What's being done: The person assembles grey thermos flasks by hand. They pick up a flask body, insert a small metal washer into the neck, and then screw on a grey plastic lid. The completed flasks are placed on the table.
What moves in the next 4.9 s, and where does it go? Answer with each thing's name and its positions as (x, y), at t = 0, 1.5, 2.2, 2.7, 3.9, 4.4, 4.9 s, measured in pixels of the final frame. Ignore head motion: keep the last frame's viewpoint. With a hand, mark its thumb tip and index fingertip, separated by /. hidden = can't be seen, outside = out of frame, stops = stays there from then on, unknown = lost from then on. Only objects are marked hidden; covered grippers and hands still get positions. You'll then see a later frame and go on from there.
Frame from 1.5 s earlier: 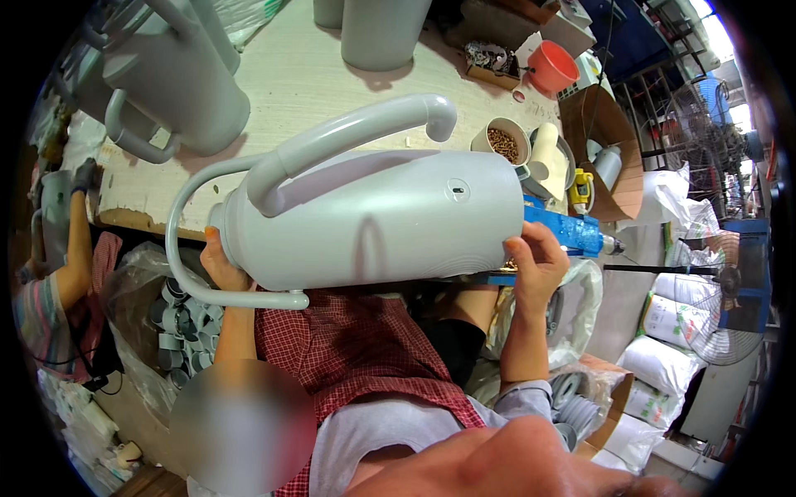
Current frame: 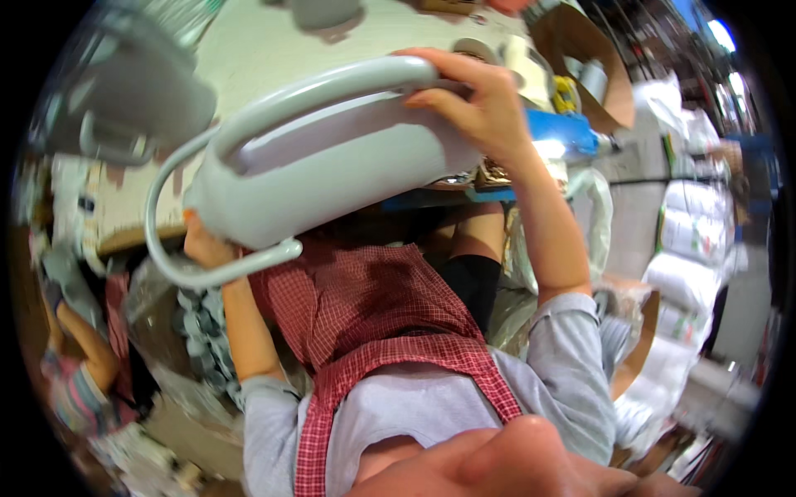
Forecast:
grey thermos flask body: (336, 168) (256, 245) (379, 260) (309, 290) (128, 249) (105, 186) (92, 197)
grey thermos flask body: (327, 12) (327, 12) (327, 12) (327, 12) (327, 12) outside (331, 299)
round grey screw-on base lid: hidden (581, 349) (545, 278) (477, 265) (212, 193) (141, 228) hidden
left hand: (183, 218)/(204, 209) (209, 266)/(216, 247) (243, 281)/(268, 265) (177, 373)/(188, 350) (54, 366)/(56, 346) (31, 181)/(38, 192) (170, 301)/(230, 188)
right hand: (414, 103)/(405, 63) (587, 363)/(585, 366) (509, 322)/(557, 277) (465, 330)/(464, 256) (208, 112)/(223, 59) outside (248, 165)/(245, 134)

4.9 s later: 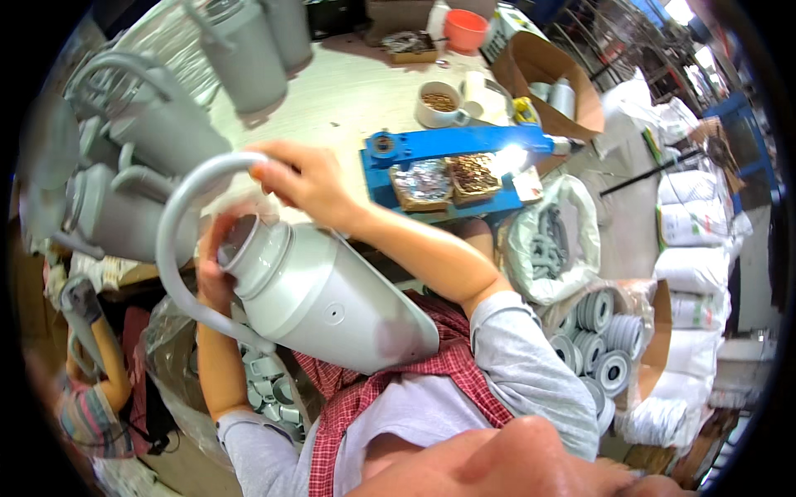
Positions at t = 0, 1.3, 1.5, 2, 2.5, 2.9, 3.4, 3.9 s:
grey thermos flask body: (333, 301) (329, 304) (330, 305) (335, 302) (305, 280) (295, 231) (430, 156) (433, 160)
left hand: (202, 271)/(250, 201) (233, 279)/(241, 244) (233, 277)/(243, 244) (241, 271)/(237, 278) (180, 313)/(194, 297) (180, 302)/(190, 284) (317, 192)/(330, 185) (320, 189)/(330, 182)
right hand: (264, 178)/(261, 160) (378, 130)/(384, 128) (384, 133)/(384, 124) (430, 181)/(424, 174) (396, 125)/(384, 115) (403, 163)/(403, 131) (519, 162)/(520, 151) (519, 164)/(521, 152)

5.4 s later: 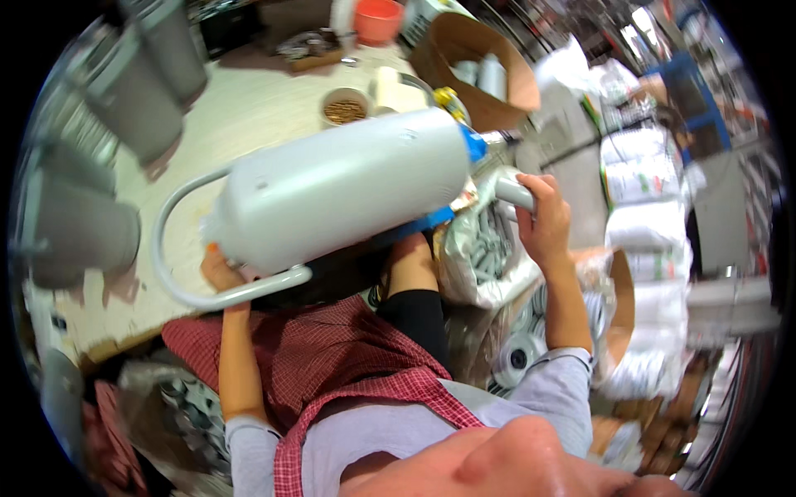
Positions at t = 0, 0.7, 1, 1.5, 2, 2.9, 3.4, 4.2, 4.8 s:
grey thermos flask body: (342, 189) (290, 205) (276, 208) (274, 207) (277, 206) (296, 201) (233, 313) (239, 308) (231, 299)
grey plastic side handle: (514, 194) (289, 169) (287, 168) (286, 160) (289, 164) (278, 149) (150, 285) (158, 297) (131, 292)
left hand: (209, 244)/(224, 234) (238, 231)/(249, 229) (237, 233)/(245, 231) (244, 228)/(247, 236) (248, 230)/(249, 239) (198, 236)/(217, 230) (153, 407)/(159, 382) (164, 407)/(163, 378) (164, 408)/(163, 382)
right hand: (512, 199)/(521, 180) (302, 179)/(278, 157) (301, 180)/(278, 156) (296, 176)/(272, 151) (300, 180)/(278, 157) (266, 191)/(259, 153) (395, 201)/(395, 192) (272, 177)/(281, 176) (275, 181)/(271, 179)

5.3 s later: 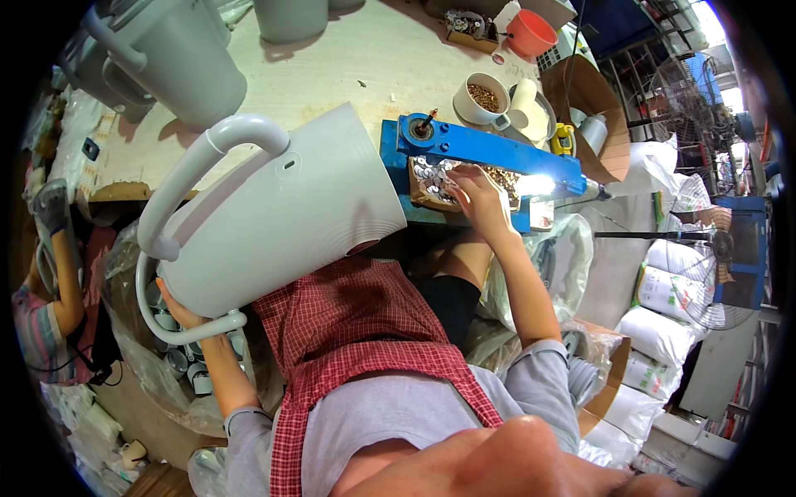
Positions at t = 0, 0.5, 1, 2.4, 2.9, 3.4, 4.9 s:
grey thermos flask body: (286, 214) (293, 214) (305, 207) (356, 167) (347, 160) (349, 157) (312, 139)
grey plastic side handle: (193, 162) (225, 162) (245, 149) (343, 98) (355, 84) (354, 80) (283, 54)
left hand: (160, 285)/(174, 258) (163, 278)/(180, 255) (169, 265)/(188, 244) (199, 181)/(227, 197) (192, 164)/(219, 173) (202, 159)/(231, 172) (185, 178)/(202, 163)
right hand: (454, 187)/(451, 175) (461, 183)/(457, 176) (450, 119)/(446, 110) (491, 136)/(507, 98) (449, 103)/(446, 71) (444, 105)/(440, 70) (530, 197)/(555, 174)

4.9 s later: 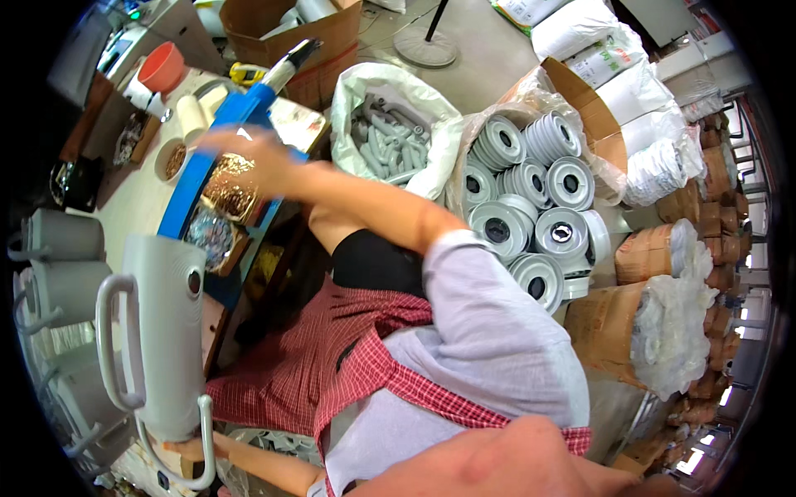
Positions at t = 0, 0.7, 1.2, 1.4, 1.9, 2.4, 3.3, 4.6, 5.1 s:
grey thermos flask body: (165, 335) (215, 417) (255, 390) (253, 403) (228, 441) (242, 407) (231, 455) (138, 452) (138, 452)
grey thermos flask body: (68, 292) (68, 292) (68, 292) (68, 292) (68, 292) (68, 292) (68, 292) (281, 376) (282, 363)
round grey screw-on base lid: hidden (544, 108) (221, 359) (206, 374) (166, 420) (161, 411) (180, 407) hidden hidden
grey plastic side handle: (106, 342) (161, 474) (199, 397) (192, 412) (192, 455) (193, 453) (257, 432) (124, 434) (124, 434)
left hand: (162, 435)/(161, 418) (233, 491)/(226, 489) (259, 472)/(252, 454) (261, 487)/(253, 471) outside outside/(256, 495) outside (171, 448)/(170, 413) (158, 410)/(166, 380)
right hand: (227, 183)/(213, 147) (546, 127)/(550, 113) (285, 388)/(224, 358) (275, 397)/(212, 373) (221, 438)/(152, 393) (209, 416)/(151, 396) (156, 379)/(171, 376) (196, 259)/(184, 252) (248, 179)/(246, 174)

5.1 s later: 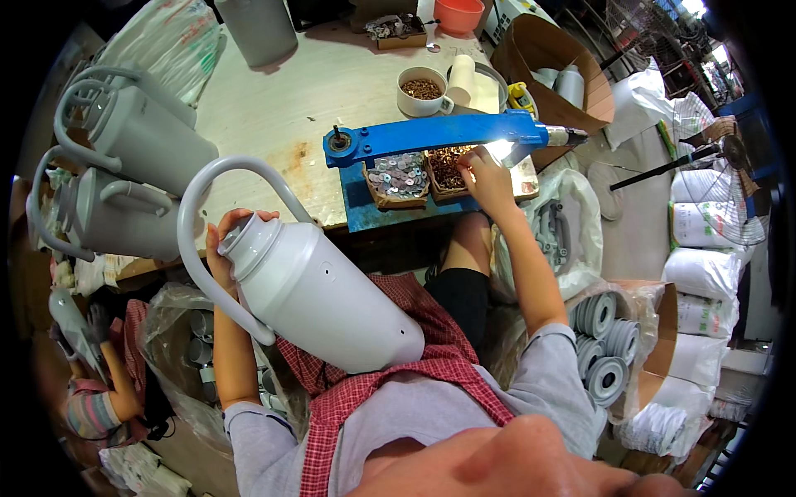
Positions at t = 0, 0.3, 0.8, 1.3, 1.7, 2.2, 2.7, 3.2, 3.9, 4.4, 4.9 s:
grey thermos flask body: (323, 298) (323, 299) (327, 296) (329, 293) (331, 295) (329, 293) (330, 294) (307, 314) (283, 279) (284, 259) (281, 246)
left hand: (208, 224)/(249, 215) (205, 227)/(241, 219) (212, 254)/(240, 226) (223, 239)/(245, 220) (214, 247)/(236, 229) (206, 253)/(229, 240) (210, 251)/(230, 241) (203, 300)/(203, 306) (172, 326)/(181, 308) (182, 330)/(190, 312) (180, 328)/(188, 309)
right hand: (463, 167)/(466, 162) (463, 171)/(466, 164) (460, 175)/(460, 167) (461, 168)/(459, 164) (461, 182)/(456, 171) (358, 125)/(352, 118) (355, 125)/(356, 123) (397, 193)/(392, 182) (402, 187)/(398, 183) (411, 178)/(407, 172) (383, 133)/(369, 121)

